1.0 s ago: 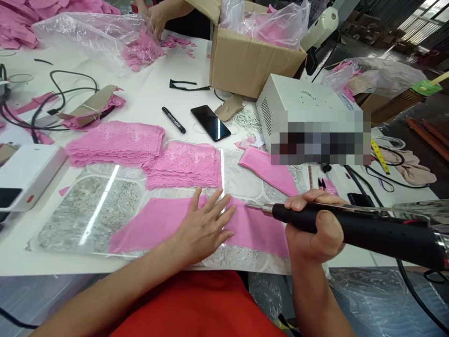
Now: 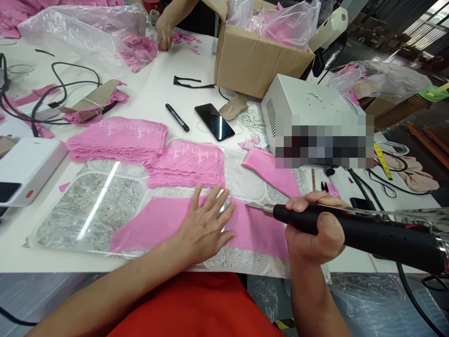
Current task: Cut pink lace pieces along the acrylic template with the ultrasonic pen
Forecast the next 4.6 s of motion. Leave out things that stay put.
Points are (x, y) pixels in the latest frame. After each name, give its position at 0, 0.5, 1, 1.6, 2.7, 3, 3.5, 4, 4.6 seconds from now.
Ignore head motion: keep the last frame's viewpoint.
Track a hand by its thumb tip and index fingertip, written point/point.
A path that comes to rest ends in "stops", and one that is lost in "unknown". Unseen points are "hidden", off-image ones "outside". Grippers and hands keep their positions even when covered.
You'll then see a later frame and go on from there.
black ultrasonic cutting pen: (358, 230) (358, 231) (352, 234) (339, 237) (340, 251) (365, 253) (360, 270) (355, 285) (355, 285)
pink lace piece: (258, 229) (258, 229) (258, 229) (258, 229) (258, 229) (258, 229) (254, 214) (209, 215) (191, 217)
left hand: (235, 233)/(235, 206) (235, 233)/(234, 206) (226, 257)/(230, 233) (220, 264)/(226, 239) (219, 266)/(226, 241) (236, 272)/(238, 253) (302, 257)/(294, 258) (170, 210)/(170, 212) (132, 238)/(133, 238)
right hand: (319, 213)/(318, 205) (317, 214)/(319, 210) (317, 223)/(314, 211) (303, 227)/(299, 214) (297, 236)/(295, 230) (363, 246)/(358, 232) unknown

